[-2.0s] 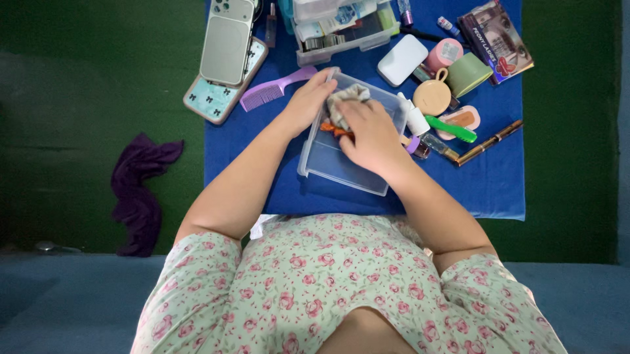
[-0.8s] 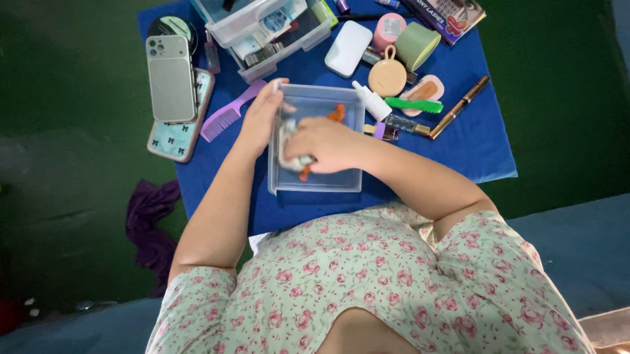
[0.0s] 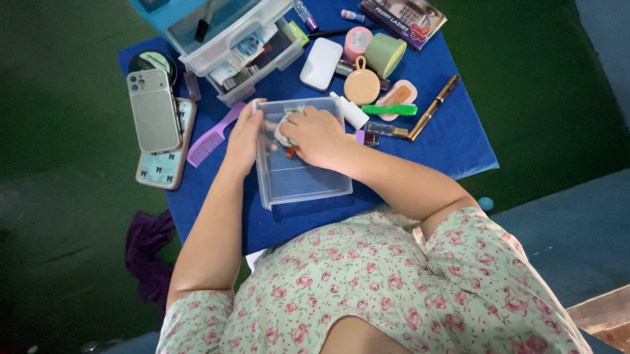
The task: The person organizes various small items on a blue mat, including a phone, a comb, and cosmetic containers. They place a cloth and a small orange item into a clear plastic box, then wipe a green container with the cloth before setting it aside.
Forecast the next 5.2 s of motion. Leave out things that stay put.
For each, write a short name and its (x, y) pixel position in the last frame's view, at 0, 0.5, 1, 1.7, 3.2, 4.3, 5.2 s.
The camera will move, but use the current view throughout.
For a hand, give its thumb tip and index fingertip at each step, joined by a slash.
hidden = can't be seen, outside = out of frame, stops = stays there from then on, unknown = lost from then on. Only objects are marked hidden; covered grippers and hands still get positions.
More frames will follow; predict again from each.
white and orange cloth: (291, 132) (291, 127) (288, 129) (284, 162) (287, 168) (387, 45) (415, 23)
clear plastic drawer box: (304, 152) (305, 150) (306, 150) (306, 154) (309, 162) (318, 177) (318, 177)
left hand: (256, 116)/(264, 107) (259, 115)/(266, 107) (256, 116)/(263, 107) (263, 119)/(268, 109) (266, 124)/(267, 118) (279, 135)/(278, 131) (278, 133)/(273, 118)
right hand: (293, 153)/(285, 137) (293, 153)/(289, 136) (297, 149)/(284, 131) (295, 179)/(277, 171) (298, 187)/(278, 177) (372, 75)/(402, 14) (399, 30)/(425, 9)

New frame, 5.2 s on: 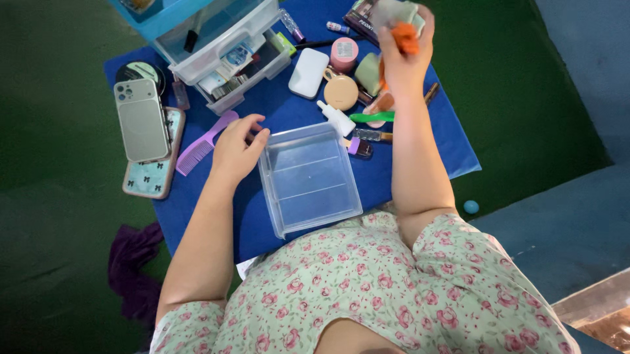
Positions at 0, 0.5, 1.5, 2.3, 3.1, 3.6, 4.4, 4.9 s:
white and orange cloth: (400, 27) (280, 127) (276, 130) (281, 135) (292, 108) (275, 122) (270, 131) (286, 163)
left hand: (267, 134)/(262, 120) (275, 144)/(260, 112) (268, 137)/(264, 128) (270, 142)/(269, 131) (281, 144)/(269, 119) (249, 125)/(247, 118) (267, 143)/(272, 122) (261, 147)/(286, 146)
right hand: (384, 33)/(409, 13) (279, 136)/(274, 107) (293, 109)/(296, 112) (287, 108)/(285, 102) (299, 105)/(301, 79) (290, 111)/(283, 102) (280, 141)/(274, 120) (286, 191)/(261, 142)

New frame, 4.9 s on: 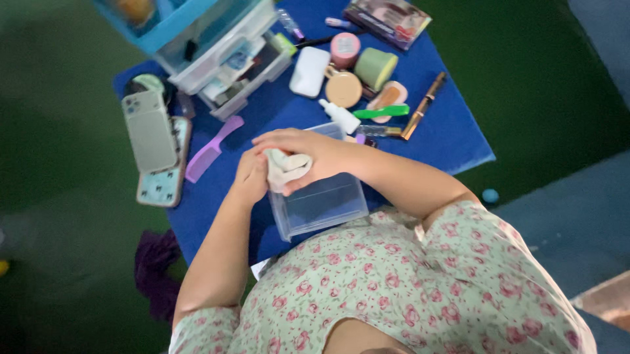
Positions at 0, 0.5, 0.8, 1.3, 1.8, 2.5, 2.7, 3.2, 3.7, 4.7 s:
white and orange cloth: (286, 168) (362, 45) (376, 38) (373, 43) (362, 44) (296, 125) (281, 149) (281, 134) (281, 134) (283, 128)
pale green container: (375, 69) (375, 69) (375, 69) (364, 68) (344, 55) (267, 147) (263, 147) (276, 159) (280, 162) (282, 162)
left hand: (262, 154)/(288, 150) (272, 147)/(285, 135) (275, 148)/(286, 139) (276, 149)/(286, 140) (275, 149)/(280, 131) (282, 158)/(257, 125) (289, 161)/(259, 125) (298, 180)/(270, 135) (301, 180)/(275, 138) (297, 177)/(275, 138)
right hand: (288, 196)/(260, 150) (358, 52)/(374, 21) (371, 56)/(382, 13) (362, 88)/(382, 23) (336, 73)/(375, 10) (290, 134)/(293, 101) (287, 180)/(277, 135) (287, 148)/(275, 117) (292, 146)/(279, 121) (293, 132)/(280, 110)

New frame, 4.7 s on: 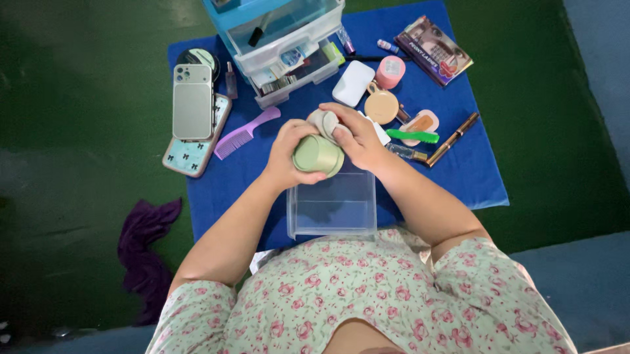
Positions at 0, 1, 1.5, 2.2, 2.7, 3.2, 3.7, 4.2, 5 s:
pale green container: (317, 156) (300, 127) (314, 146) (308, 144) (302, 135) (309, 142) (310, 144) (313, 143) (301, 136)
left hand: (325, 175)/(315, 133) (317, 148)/(283, 116) (328, 164)/(306, 115) (315, 161)/(300, 110) (315, 155)/(295, 113) (321, 160)/(303, 123) (319, 164)/(303, 126) (321, 164)/(306, 124) (313, 157)/(297, 119)
right hand: (335, 131)/(326, 108) (332, 138)/(330, 110) (326, 145)/(328, 114) (336, 146)/(348, 107) (333, 144)/(341, 113) (336, 144)/(340, 111) (337, 135)/(337, 103) (337, 136)/(335, 109) (329, 144)/(331, 113)

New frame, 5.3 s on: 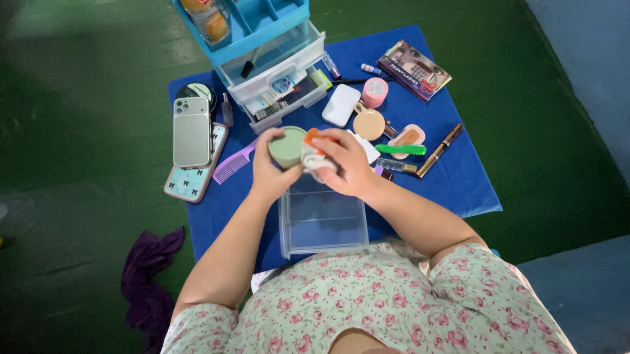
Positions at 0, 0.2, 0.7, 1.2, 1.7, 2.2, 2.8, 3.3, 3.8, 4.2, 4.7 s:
white and orange cloth: (318, 153) (319, 149) (319, 148) (324, 150) (321, 144) (323, 152) (323, 141) (325, 149) (314, 156) (319, 152) (325, 152)
pale green container: (288, 147) (293, 155) (294, 151) (301, 159) (302, 158) (292, 146) (301, 155) (295, 148) (287, 143) (290, 146) (295, 150)
left hand: (302, 164)/(281, 133) (307, 175)/(290, 140) (308, 171)/(288, 136) (311, 180)/(295, 142) (313, 177)/(297, 143) (306, 164)/(286, 127) (313, 173)/(297, 138) (309, 167)/(288, 132) (299, 162)/(276, 126) (304, 165)/(282, 131) (308, 171)/(288, 132)
right hand: (319, 169)/(317, 140) (321, 163)/(318, 132) (319, 159)/(318, 129) (324, 155)/(320, 129) (322, 152)/(319, 124) (324, 170)/(320, 141) (319, 151)/(319, 121) (323, 159)/(324, 130) (316, 172)/(312, 143) (321, 163)/(318, 135) (324, 161)/(325, 133)

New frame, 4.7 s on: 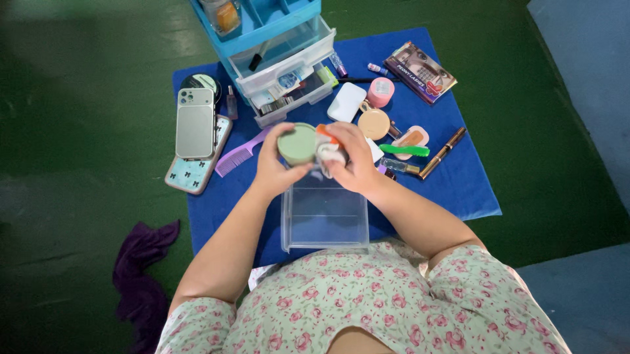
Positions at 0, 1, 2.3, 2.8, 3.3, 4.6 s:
white and orange cloth: (329, 148) (328, 145) (328, 132) (312, 162) (306, 166) (304, 213)
pale green container: (297, 145) (301, 147) (305, 147) (299, 144) (295, 147) (232, 212)
left hand: (310, 167)/(291, 127) (312, 169)/(298, 129) (317, 167)/(301, 130) (314, 160)/(298, 127) (312, 166)/(293, 132) (247, 218)/(217, 204)
right hand: (327, 157)/(330, 129) (327, 157)/(328, 127) (329, 135)/(328, 113) (316, 182)/(308, 155) (308, 186)/(301, 158) (314, 221)/(300, 210)

